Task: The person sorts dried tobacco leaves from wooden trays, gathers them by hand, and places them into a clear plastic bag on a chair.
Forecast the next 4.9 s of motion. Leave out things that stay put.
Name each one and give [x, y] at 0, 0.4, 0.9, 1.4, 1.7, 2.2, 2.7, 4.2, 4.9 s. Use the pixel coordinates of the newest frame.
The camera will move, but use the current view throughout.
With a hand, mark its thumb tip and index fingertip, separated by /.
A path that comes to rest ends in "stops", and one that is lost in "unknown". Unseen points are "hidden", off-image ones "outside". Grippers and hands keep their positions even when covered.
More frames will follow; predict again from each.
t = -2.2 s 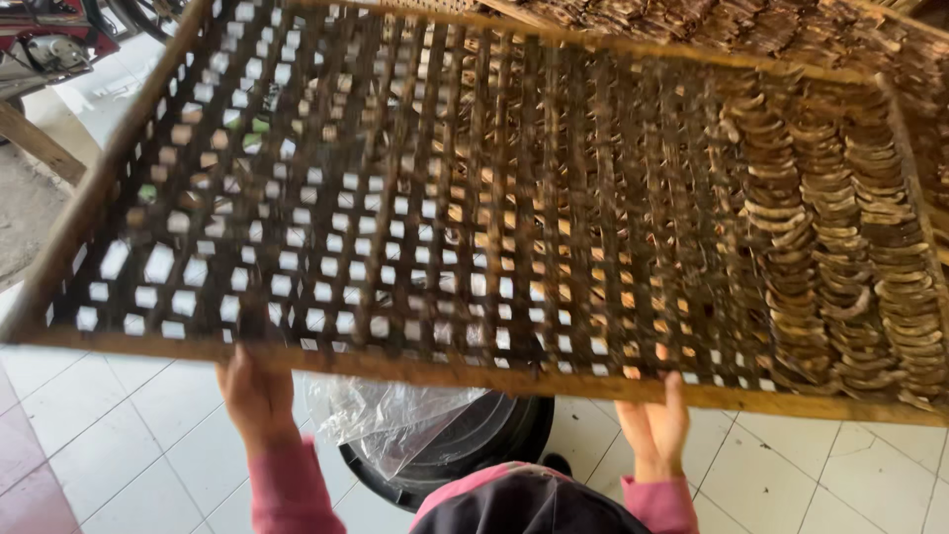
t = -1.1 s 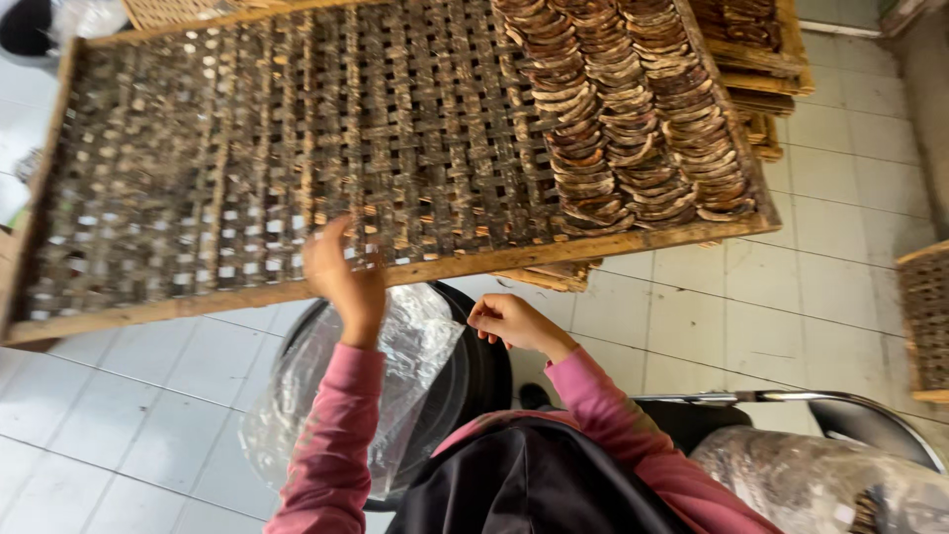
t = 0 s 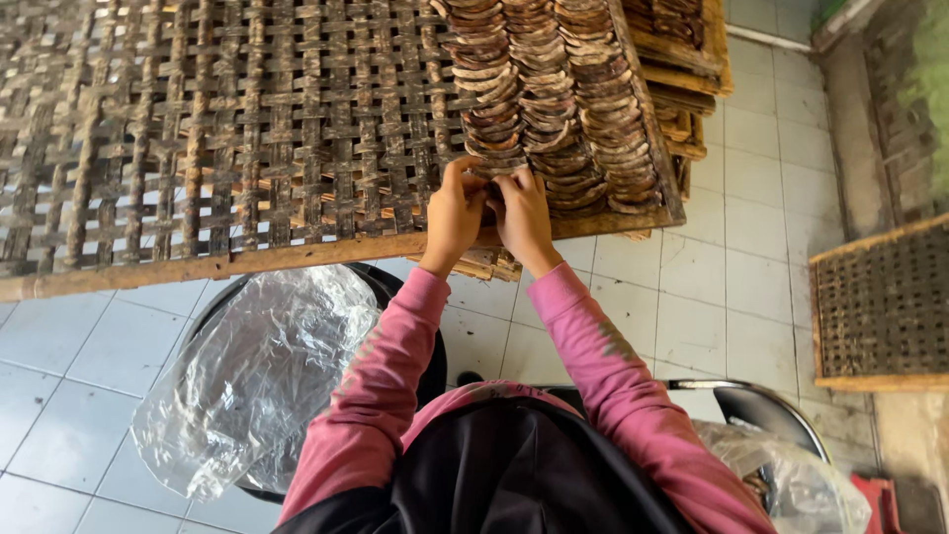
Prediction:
clear plastic bag of dried leaves: [771, 478] [771, 478] [771, 478] [771, 478] [771, 478] [769, 499] [724, 479] [743, 483] [721, 471]
small bunch of dried brown leaves: [494, 181] [578, 251] [624, 497] outside outside [765, 469] [744, 453] [759, 475] hidden
left hand: [480, 194]/[471, 159] [580, 293]/[572, 223] [620, 514]/[637, 493] outside outside [806, 492]/[795, 467] [762, 469]/[765, 451] [767, 479]/[764, 479] [729, 488]/[712, 470]
right hand: [497, 199]/[497, 179] [567, 250]/[572, 250] [642, 513]/[649, 500] outside outside [836, 500]/[831, 491] [738, 462]/[735, 453] [819, 495]/[816, 495] [728, 446]/[732, 441]

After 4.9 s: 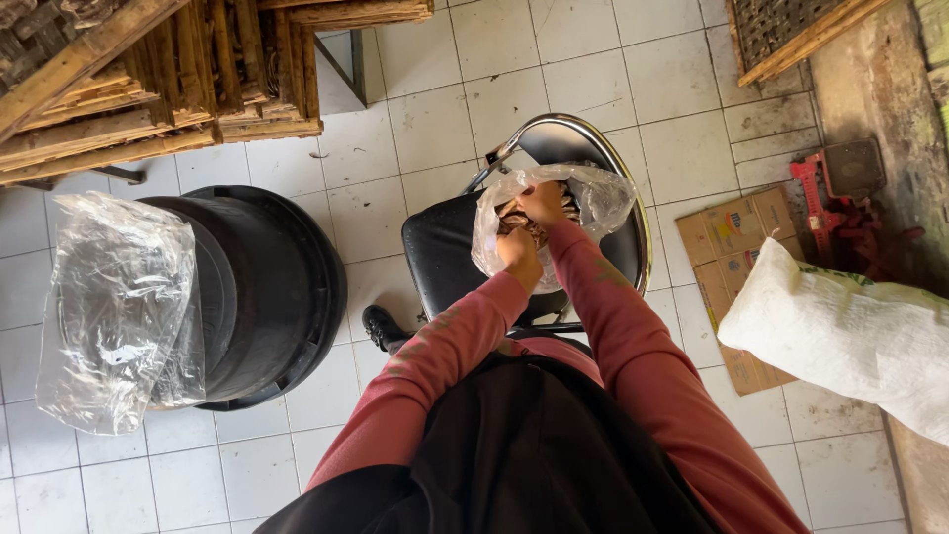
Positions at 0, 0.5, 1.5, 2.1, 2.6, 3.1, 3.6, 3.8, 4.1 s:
left hand: [521, 232]/[513, 223] [519, 227]/[511, 214] [521, 203]/[513, 191] [502, 211]/[503, 205] [497, 205]/[507, 204] [494, 209]/[503, 206] [513, 217]/[508, 198] [518, 212]/[511, 197] [512, 209]/[506, 198]

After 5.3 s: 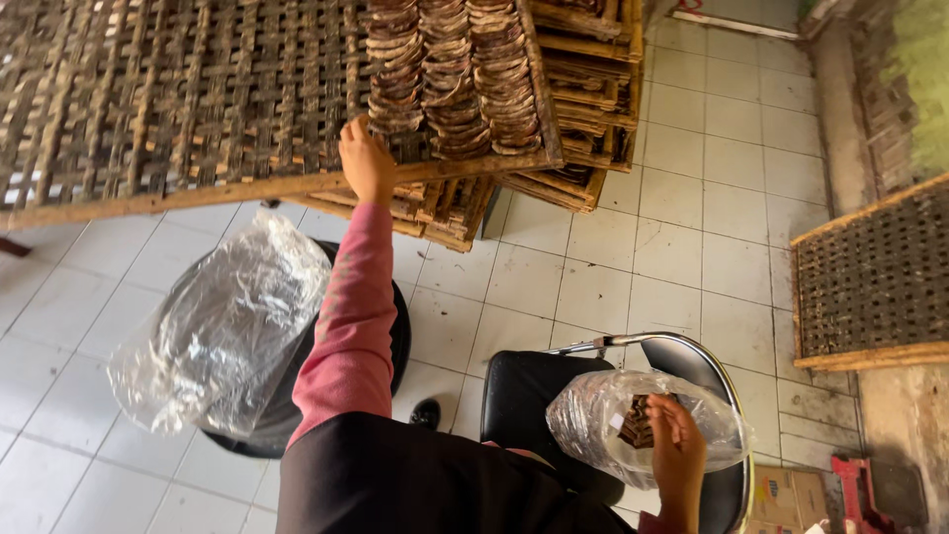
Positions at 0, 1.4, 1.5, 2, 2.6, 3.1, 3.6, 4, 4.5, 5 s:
clear plastic bag of dried leaves: [645, 426] [646, 428] [647, 429] [633, 424] [633, 424] [633, 424] [633, 424] [628, 418] [617, 421] [620, 422]
small bunch of dried brown leaves: [389, 129] [399, 136] [399, 136] [650, 330] [679, 377] [655, 380] [668, 405] [633, 403] hidden hidden
left hand: [382, 139]/[369, 116] [395, 136]/[382, 128] [394, 134]/[383, 131] [638, 337]/[655, 340] [682, 380]/[689, 380] [655, 385]/[658, 378] [686, 420]/[681, 410] [637, 407]/[624, 396] [615, 430]/[619, 415] [627, 406]/[625, 400]
right hand: [654, 413]/[653, 401] [609, 401]/[608, 392] [614, 406]/[612, 397] [686, 386]/[690, 381] [721, 407]/[726, 406] [688, 401]/[673, 393] [679, 417]/[668, 414] [633, 395]/[634, 394] [641, 399]/[639, 392] [643, 412]/[640, 403]

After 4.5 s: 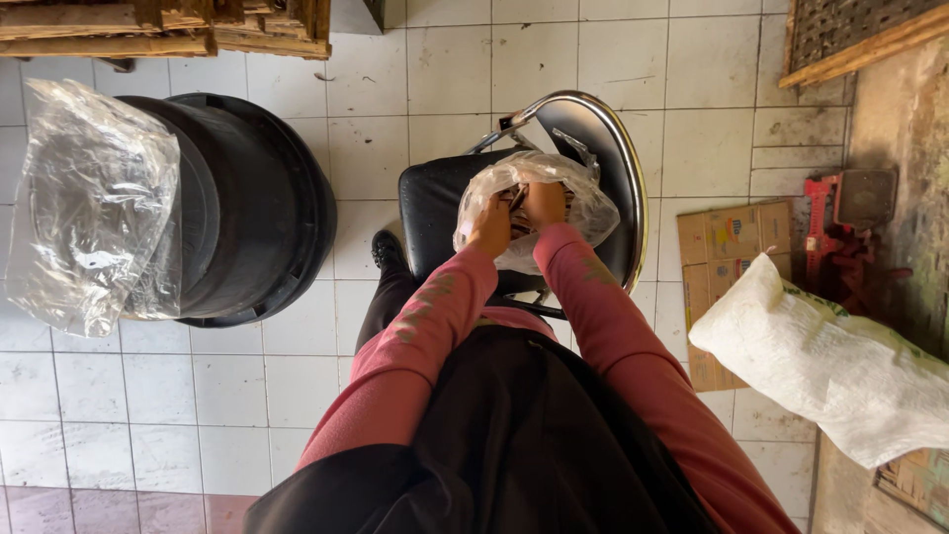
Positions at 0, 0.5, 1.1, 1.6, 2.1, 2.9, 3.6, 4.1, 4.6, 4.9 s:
left hand: [503, 222]/[507, 205] [515, 193]/[517, 186] [495, 196]/[504, 205] [501, 188]/[512, 190] [489, 193]/[504, 196] [506, 194]/[516, 198] [488, 194]/[505, 199] [484, 200]/[500, 203] [495, 203]/[498, 200] [520, 211]/[510, 192]
right hand: [522, 181]/[521, 174] [521, 196]/[520, 187] [519, 197]/[521, 186] [520, 200]/[523, 190] [513, 190]/[511, 184] [516, 201]/[517, 189] [519, 203]/[522, 196] [503, 197]/[511, 194] [514, 196]/[514, 190] [515, 202]/[519, 185]

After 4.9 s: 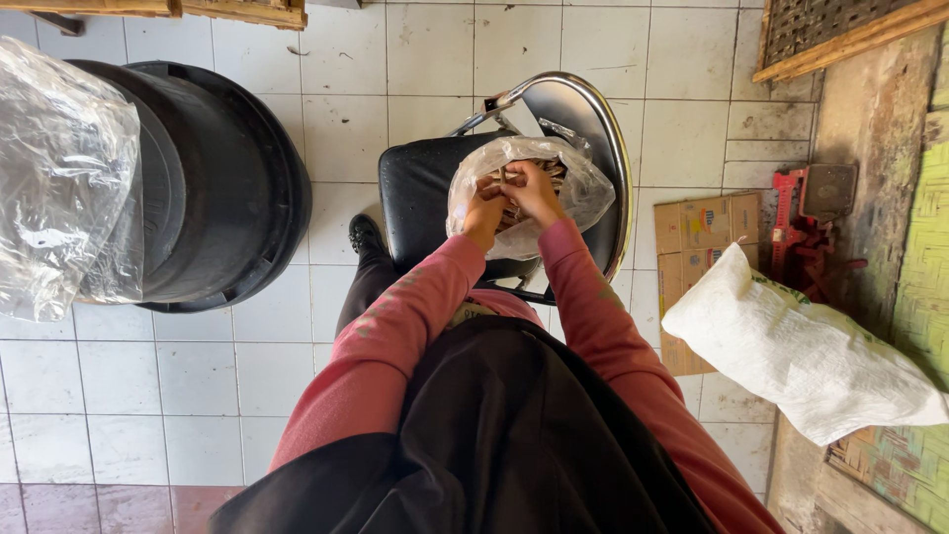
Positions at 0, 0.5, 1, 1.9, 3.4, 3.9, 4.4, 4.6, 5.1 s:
clear plastic bag of dried leaves: [529, 193] [528, 195] [524, 190] [523, 191] [529, 181] [526, 163] [530, 183] [539, 189] [532, 195]
left hand: [507, 194]/[497, 174] [528, 224]/[499, 204] [514, 215]/[512, 181] [513, 225]/[505, 178] [491, 173]/[491, 129] [487, 135]/[476, 87] [524, 210]/[528, 201] [537, 259]/[527, 248] [534, 205]/[530, 193]
right hand: [502, 184]/[506, 167] [509, 177]/[506, 172] [518, 154]/[516, 145] [523, 158]/[530, 152] [485, 166]/[498, 161] [489, 150]/[498, 147] [531, 214]/[529, 213] [533, 170]/[529, 171] [539, 173]/[541, 176]

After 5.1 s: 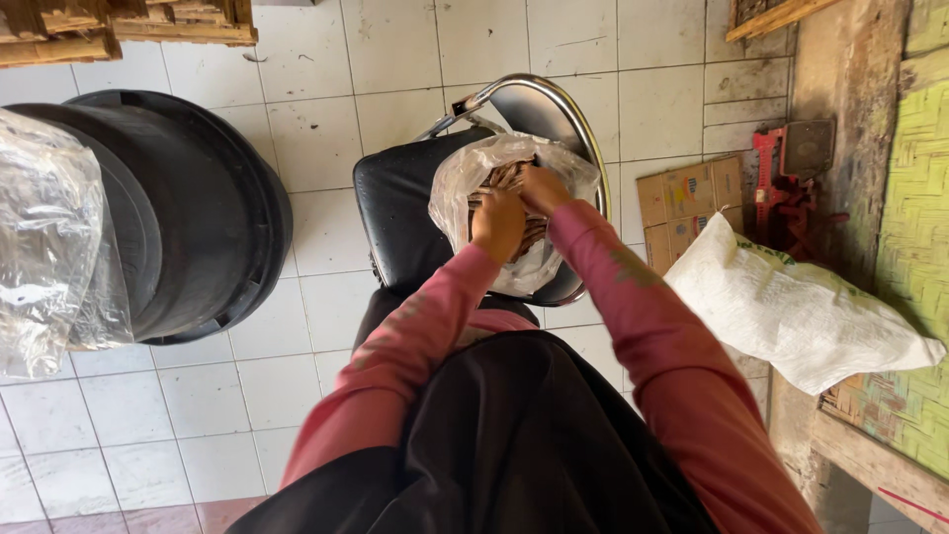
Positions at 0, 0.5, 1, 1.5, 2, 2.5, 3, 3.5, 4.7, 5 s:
clear plastic bag of dried leaves: [510, 205] [502, 198] [500, 189] [497, 201] [490, 190] [500, 198] [489, 210] [489, 193] [494, 226] [498, 219]
left hand: [513, 216]/[508, 205] [540, 182]/[520, 171] [552, 174]/[526, 139] [501, 189]/[479, 167] [493, 191]/[488, 166] [492, 198]/[485, 186] [509, 214]/[506, 210] [503, 198]/[504, 191] [465, 216]/[433, 189] [436, 200]/[423, 170]
right hand: [515, 181]/[517, 182] [494, 201]/[499, 193] [496, 198]/[503, 186] [493, 190]/[502, 172] [490, 178]/[504, 144] [467, 191]/[484, 157] [448, 237]/[471, 214] [439, 214]/[462, 197] [551, 209]/[569, 212] [574, 193]/[567, 199]

